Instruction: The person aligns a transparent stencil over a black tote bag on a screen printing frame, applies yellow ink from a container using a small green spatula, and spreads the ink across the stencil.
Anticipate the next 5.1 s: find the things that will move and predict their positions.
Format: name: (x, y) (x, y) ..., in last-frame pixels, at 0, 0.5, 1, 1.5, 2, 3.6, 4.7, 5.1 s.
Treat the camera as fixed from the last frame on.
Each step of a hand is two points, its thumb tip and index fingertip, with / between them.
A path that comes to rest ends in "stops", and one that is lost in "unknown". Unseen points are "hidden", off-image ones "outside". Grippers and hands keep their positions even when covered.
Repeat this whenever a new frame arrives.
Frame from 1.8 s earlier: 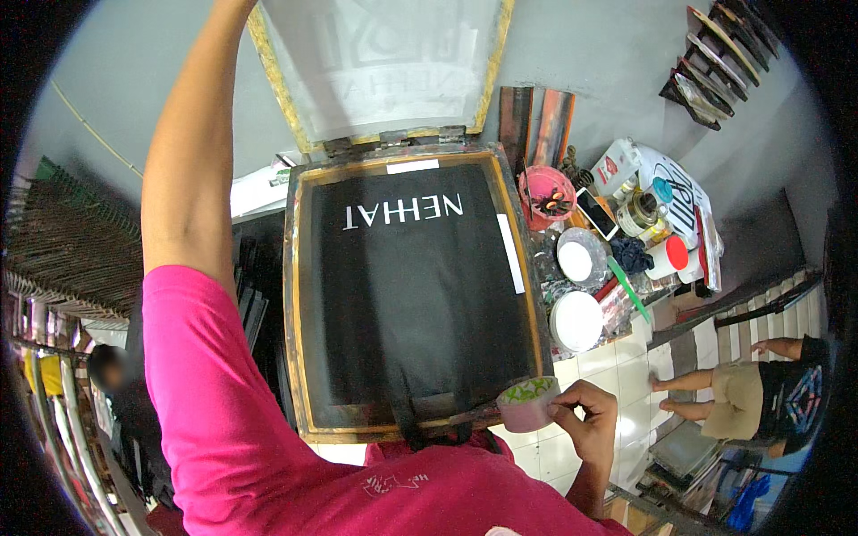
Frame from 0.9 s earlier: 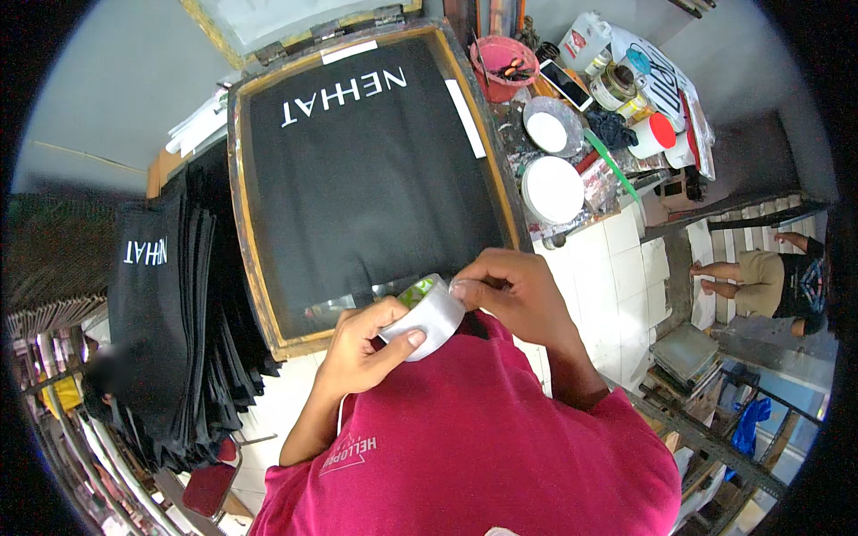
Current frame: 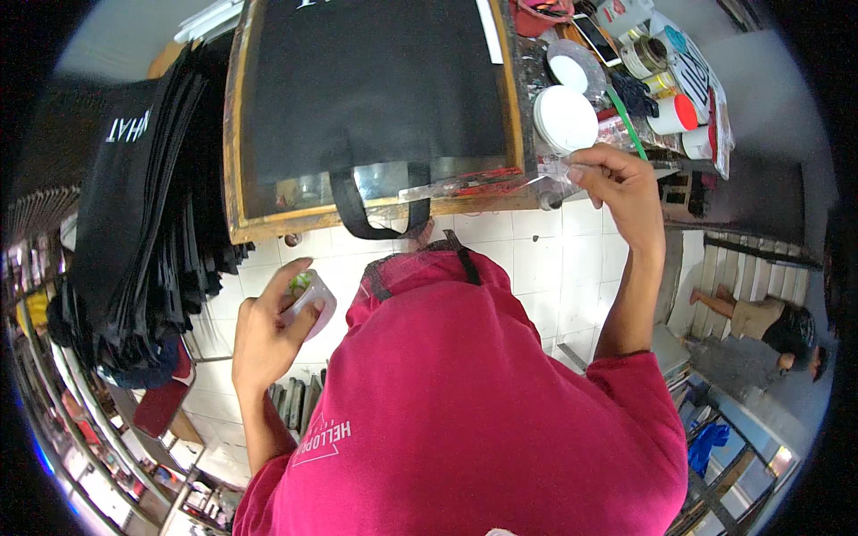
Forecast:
clear tape roll with green core: (308, 303) (313, 389) (324, 385) (319, 384) (323, 383) (319, 389) (248, 129) (274, 113)
red utility knife: (465, 182) (465, 182) (465, 182) (469, 196) (342, 350) (467, 165) (478, 173) (482, 175)
clear tape strip: (449, 214) (319, 282) (315, 286) (326, 289) (323, 299) (318, 316) (320, 369) outside
left hand: (313, 309)/(311, 281) (310, 380)/(309, 366) (324, 375)/(321, 363) (321, 373)/(318, 362) (323, 368)/(318, 363) (316, 371)/(313, 363) (288, 150)/(278, 121) (214, 48)/outside
right hand: (574, 174)/(571, 164) (335, 191)/(337, 178) (315, 180)/(318, 162) (496, 201)/(485, 173) (367, 349)/(359, 335) (499, 161)/(486, 147) (339, 363)/(322, 348) outside

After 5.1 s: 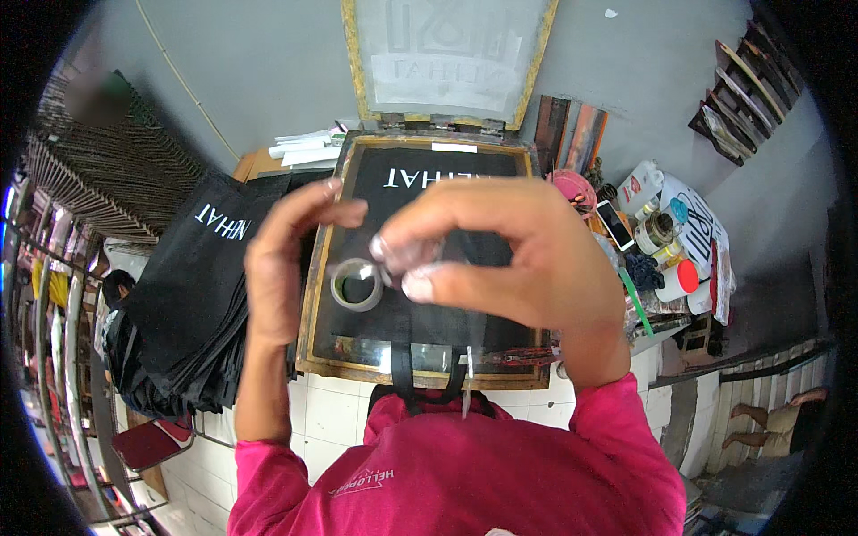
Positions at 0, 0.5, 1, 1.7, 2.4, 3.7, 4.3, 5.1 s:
clear tape strip: (449, 335) (466, 215) (421, 215) (429, 166) (418, 370) (432, 388) (433, 411) (433, 410)
left hand: (358, 273)/(346, 208) (405, 138)/(388, 143) (340, 77)/(317, 88) (335, 153)/(338, 155) (337, 373)/(334, 371) (363, 383)/(354, 391) (373, 417)/(363, 424) (375, 414)/(364, 421)
right hand: (419, 286)/(395, 255) (446, 169)/(427, 123) (431, 226)/(424, 217) (526, 175)/(524, 169) (509, 343)/(518, 356) (522, 368)/(531, 379) (515, 411)/(524, 422) (517, 414)/(528, 424)

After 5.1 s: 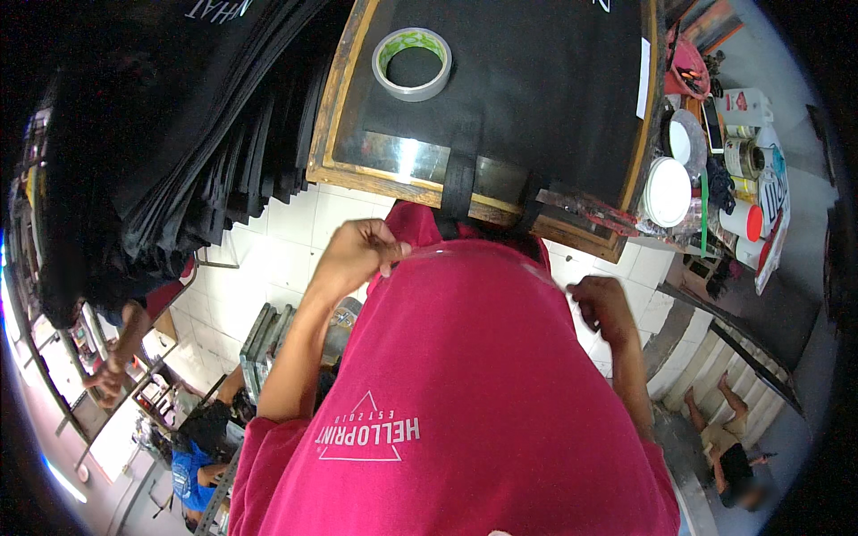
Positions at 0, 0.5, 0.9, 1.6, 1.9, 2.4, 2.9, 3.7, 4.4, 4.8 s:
clear tape strip: (485, 251) (486, 239) (485, 228) (479, 250) (525, 148) outside outside hidden hidden hidden
left hand: (409, 245)/(394, 252) (395, 234)/(381, 244) (389, 214)/(374, 225) (398, 255)/(386, 263) (397, 107)/(384, 116) outside unknown
right hand: (576, 281)/(583, 298) (589, 230)/(595, 245) (591, 230)/(599, 246) (565, 285)/(571, 305) (636, 181)/(636, 201) (703, 13)/(712, 8) outside unknown

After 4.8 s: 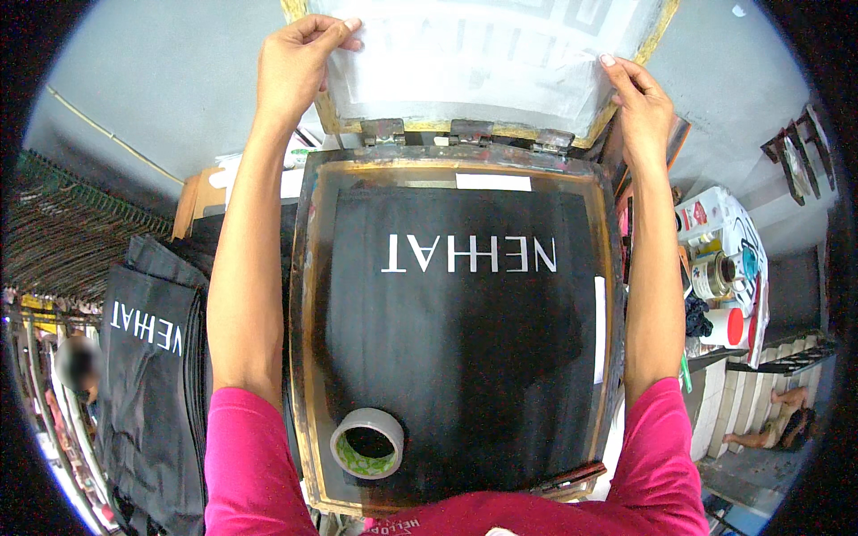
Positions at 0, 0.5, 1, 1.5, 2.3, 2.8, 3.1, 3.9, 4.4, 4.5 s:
clear tape strip: (483, 47) (479, 45) (482, 43) (475, 47) (493, 51) (502, 49) (497, 51) (507, 57) (506, 53) (516, 52)
left hand: (355, 24)/(352, 35) (353, 23)/(350, 36) (357, 20)/(348, 36) (341, 31)/(320, 60) (458, 83)/(426, 7) (507, 83)/(457, 10) (567, 123)/(552, 44) (591, 130)/(598, 72) (592, 130)/(605, 77) (593, 140)/(611, 85)
right hand: (605, 60)/(606, 62) (602, 58)/(604, 59) (601, 56)/(605, 58) (599, 55)/(601, 60) (601, 56)/(599, 60) (598, 55)/(597, 58) (596, 53)/(596, 57) (629, 66)/(620, 60) (655, 82)/(630, 79) (658, 85)/(630, 81)

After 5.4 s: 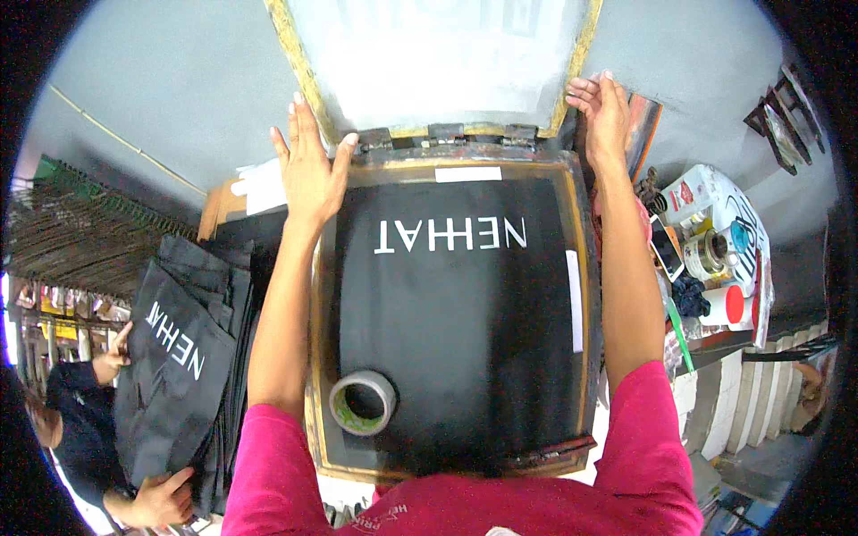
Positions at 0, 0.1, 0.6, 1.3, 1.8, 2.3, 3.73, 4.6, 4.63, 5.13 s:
clear tape roll with green core: (362, 402) (362, 402) (362, 402) (363, 392) (405, 448) (428, 453) (350, 516) outside outside outside
clear tape strip: hidden hidden hidden hidden hidden hidden (442, 479) (367, 513) (367, 513) (375, 510)
left hand: (347, 137)/(296, 103) (343, 172)/(297, 132) (354, 433)/(337, 397) (359, 422)/(365, 408) (396, 478)/(406, 471) (421, 488)/(430, 480) (352, 516)/(346, 515) outside outside outside
right hand: (609, 75)/(591, 77) (620, 91)/(609, 91) (637, 340)/(632, 340) (538, 461)/(544, 437) (448, 475)/(448, 436) (473, 462)/(473, 450) (520, 422)/(520, 417) (404, 463)/(403, 446) (402, 463)/(402, 445) (413, 457)/(413, 449)

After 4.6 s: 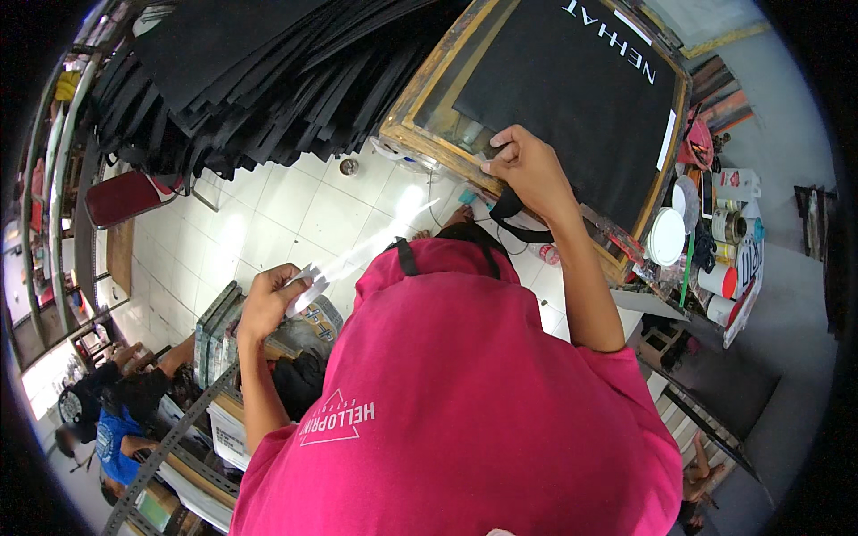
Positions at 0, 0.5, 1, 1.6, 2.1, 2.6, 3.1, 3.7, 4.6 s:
clear tape roll with green core: (303, 288) (312, 297) (313, 295) (320, 290) (329, 284) (333, 280) (320, 290) (322, 294) (327, 300)
red utility knife: (614, 233) (614, 233) (605, 227) (387, 278) (368, 289) (388, 280) (589, 288) (718, 179) hidden
clear tape strip: (399, 225) (409, 227) (392, 240) (375, 245) (380, 238) (382, 239) (392, 226) (389, 227) (369, 244)
left hand: (306, 281)/(305, 289) (314, 290)/(314, 300) (324, 302)/(309, 286) (329, 303)/(312, 272) (336, 294)/(317, 271) (342, 289)/(322, 267) (333, 296)/(315, 271) (335, 309)/(320, 279) (343, 322)/(327, 279)
right hand: (492, 166)/(499, 149) (505, 166)/(512, 156) (614, 245)/(617, 220) (392, 301)/(395, 272) (371, 306)/(378, 292) (401, 292)/(403, 276) (588, 289)/(601, 244) (726, 176)/(725, 178) (382, 267)/(352, 244)

